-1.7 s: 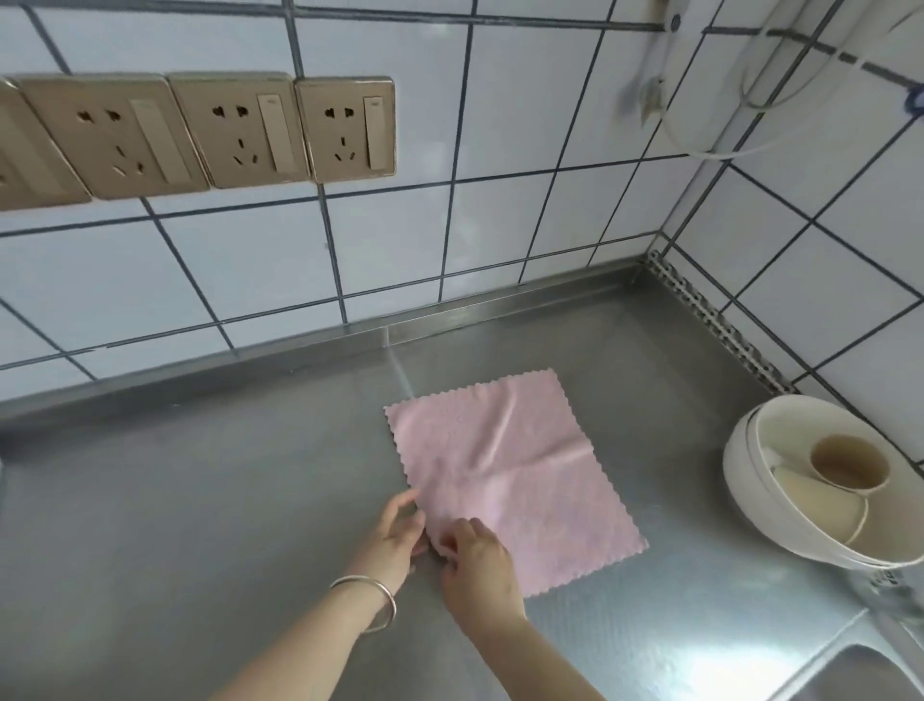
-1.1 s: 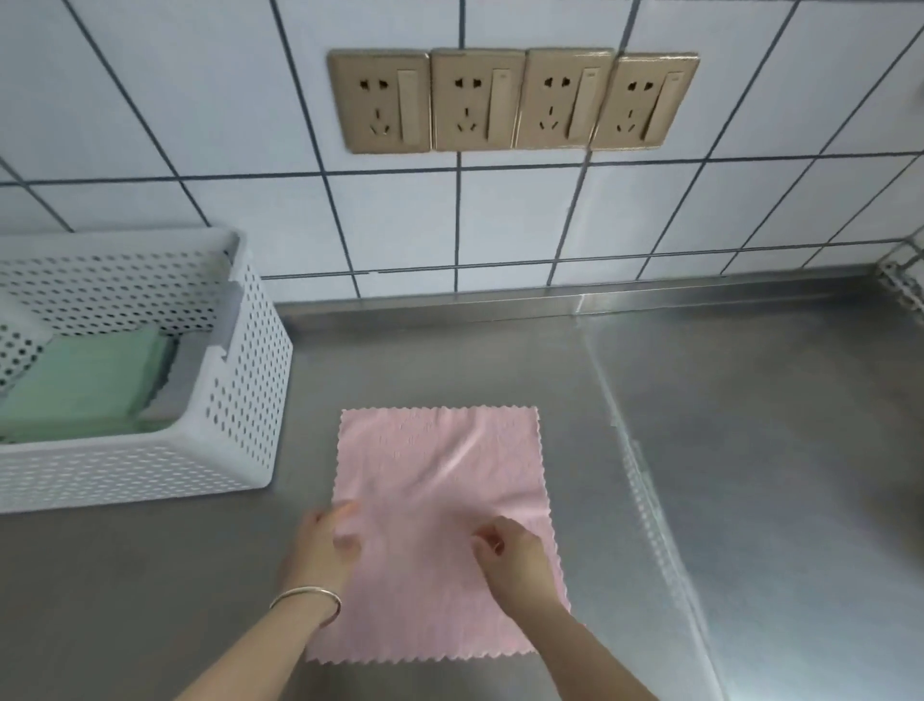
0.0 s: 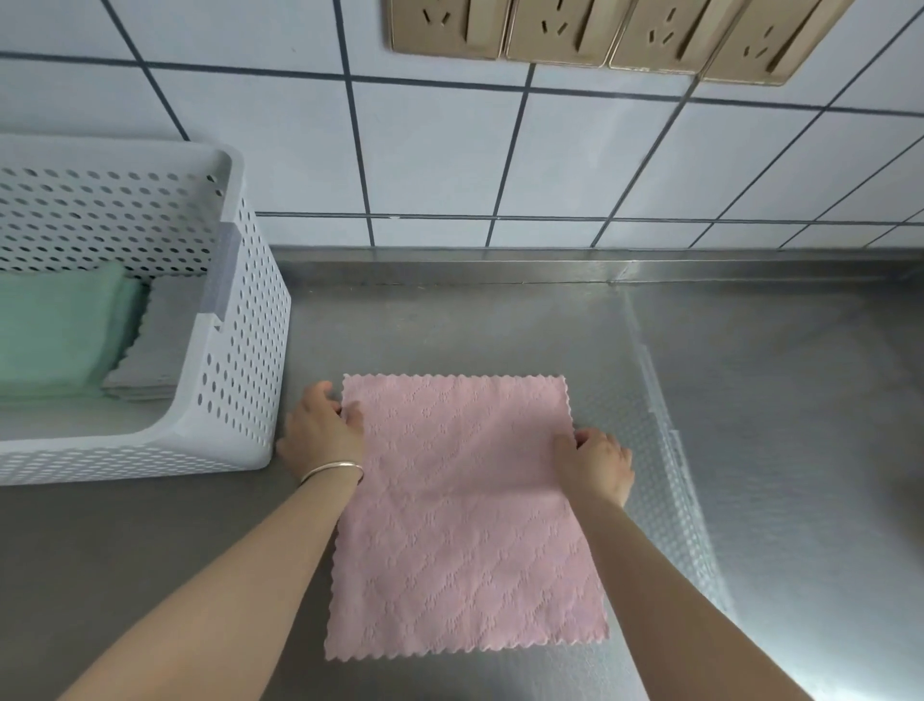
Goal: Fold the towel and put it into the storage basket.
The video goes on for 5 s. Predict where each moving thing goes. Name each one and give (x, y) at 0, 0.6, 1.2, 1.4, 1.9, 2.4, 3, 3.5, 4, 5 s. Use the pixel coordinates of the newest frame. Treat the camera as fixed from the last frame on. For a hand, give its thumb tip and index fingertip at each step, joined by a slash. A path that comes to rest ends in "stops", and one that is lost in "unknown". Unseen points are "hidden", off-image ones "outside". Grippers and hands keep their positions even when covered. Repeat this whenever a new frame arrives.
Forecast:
pink and green towel: (462, 506) (468, 500) (468, 500) (466, 501) (464, 498) (470, 506) (464, 471) (464, 471) (457, 472) (424, 468)
left hand: (349, 403)/(326, 389) (425, 522)/(406, 471) (410, 657)/(416, 596) (379, 682)/(410, 600) (352, 623)/(377, 616) (349, 524)/(348, 543) (351, 429)/(340, 440) (356, 429)/(334, 431) (465, 505)/(450, 468) (456, 428)/(444, 459)
right hand: (573, 439)/(575, 439) (475, 513)/(496, 478) (527, 656)/(516, 601) (558, 632)/(527, 594) (575, 623)/(543, 594) (582, 509)/(591, 522) (564, 422)/(565, 438) (550, 422)/(580, 412) (558, 492)/(604, 470) (472, 513)/(460, 511)

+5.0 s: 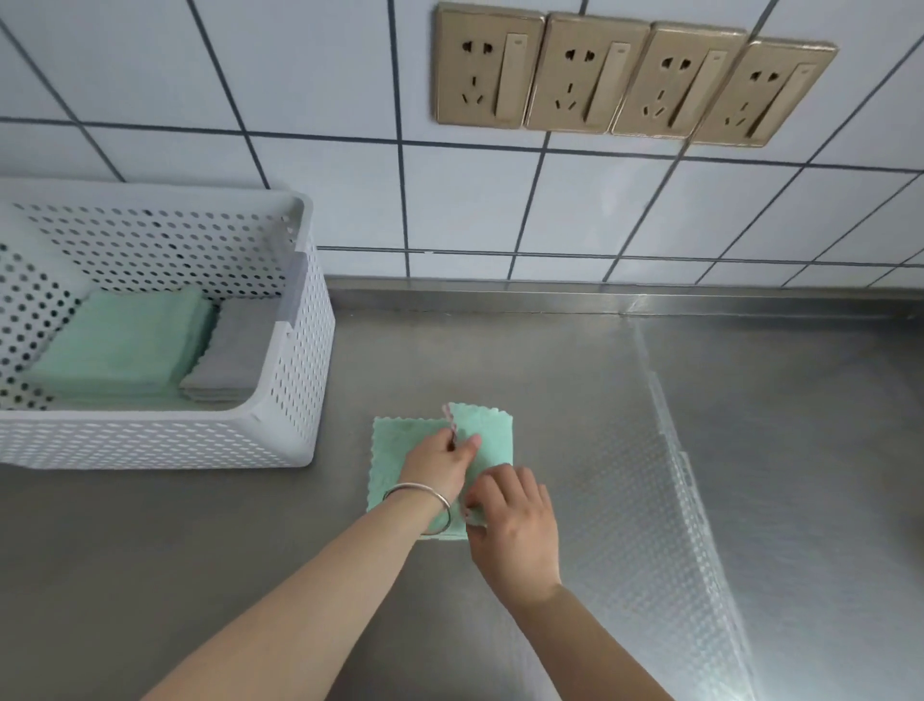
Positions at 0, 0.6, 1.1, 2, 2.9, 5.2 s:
pink and green towel: (445, 468) (428, 473) (422, 476) (426, 477) (466, 445) (134, 334)
left hand: (474, 435)/(462, 461) (390, 437)/(391, 448) (372, 445)/(365, 433) (431, 478)/(417, 428) (397, 431)/(379, 430) (86, 334)/(96, 300)
right hand: (487, 509)/(476, 507) (466, 560)/(442, 471) (454, 555)/(438, 486) (440, 484)/(445, 458) (515, 463)/(521, 480) (183, 348)/(191, 363)

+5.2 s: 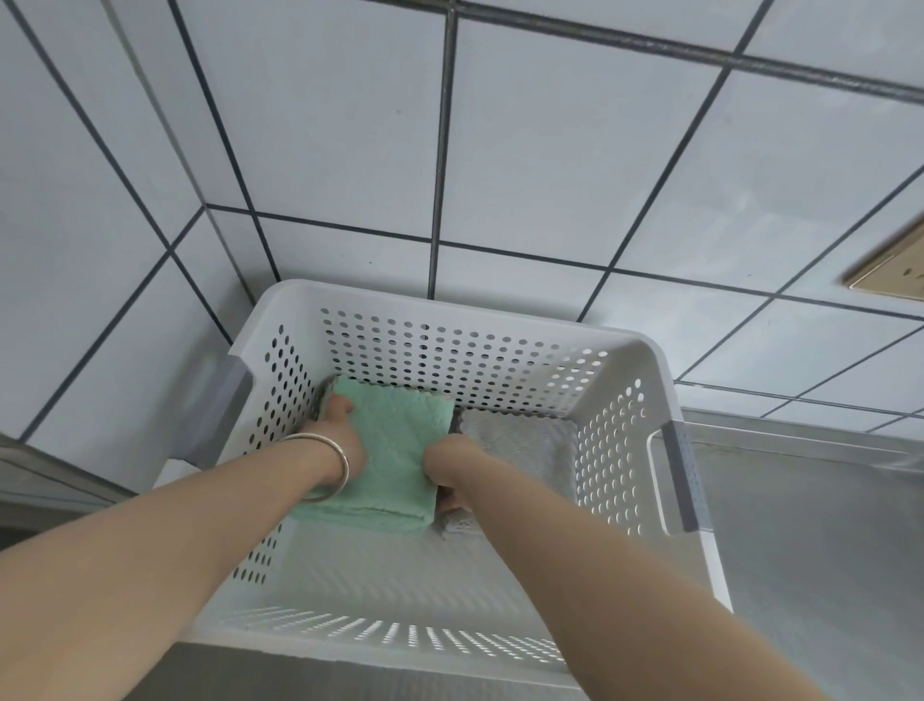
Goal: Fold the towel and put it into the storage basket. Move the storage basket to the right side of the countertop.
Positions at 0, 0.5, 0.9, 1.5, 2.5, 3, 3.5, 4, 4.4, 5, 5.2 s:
white perforated storage basket: (448, 484) (448, 484) (448, 484) (448, 484) (448, 484) (448, 484) (438, 491) (598, 585) outside hidden hidden
left hand: (343, 443)/(342, 397) (380, 502)/(380, 399) (435, 510)/(437, 398) (435, 518)/(458, 441) (410, 540)/(428, 424) (369, 379)/(347, 302) (230, 417)/(230, 442) (326, 461)/(353, 459) (787, 646)/(829, 654) unknown
right hand: (437, 469)/(428, 479) (391, 497)/(395, 419) (487, 415)/(498, 377) (528, 465)/(577, 428) (469, 514)/(479, 444) (558, 378)/(550, 351) (663, 462)/(653, 436) outside/(919, 606) outside unknown

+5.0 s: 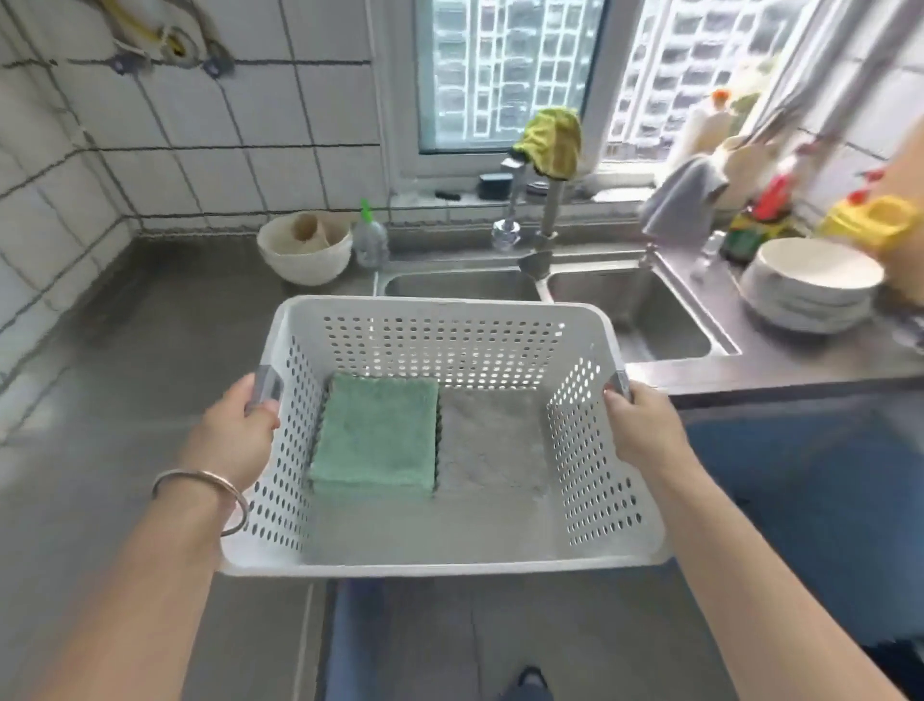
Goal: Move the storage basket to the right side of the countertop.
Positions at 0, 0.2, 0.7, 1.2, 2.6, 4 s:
white perforated storage basket: (440, 437) (608, 438) outside outside outside outside
left hand: (270, 397)/(279, 371) (473, 358)/(477, 338) (855, 351)/(876, 343) outside outside outside
right hand: (606, 389)/(596, 408) (821, 434)/(795, 449) outside outside outside outside

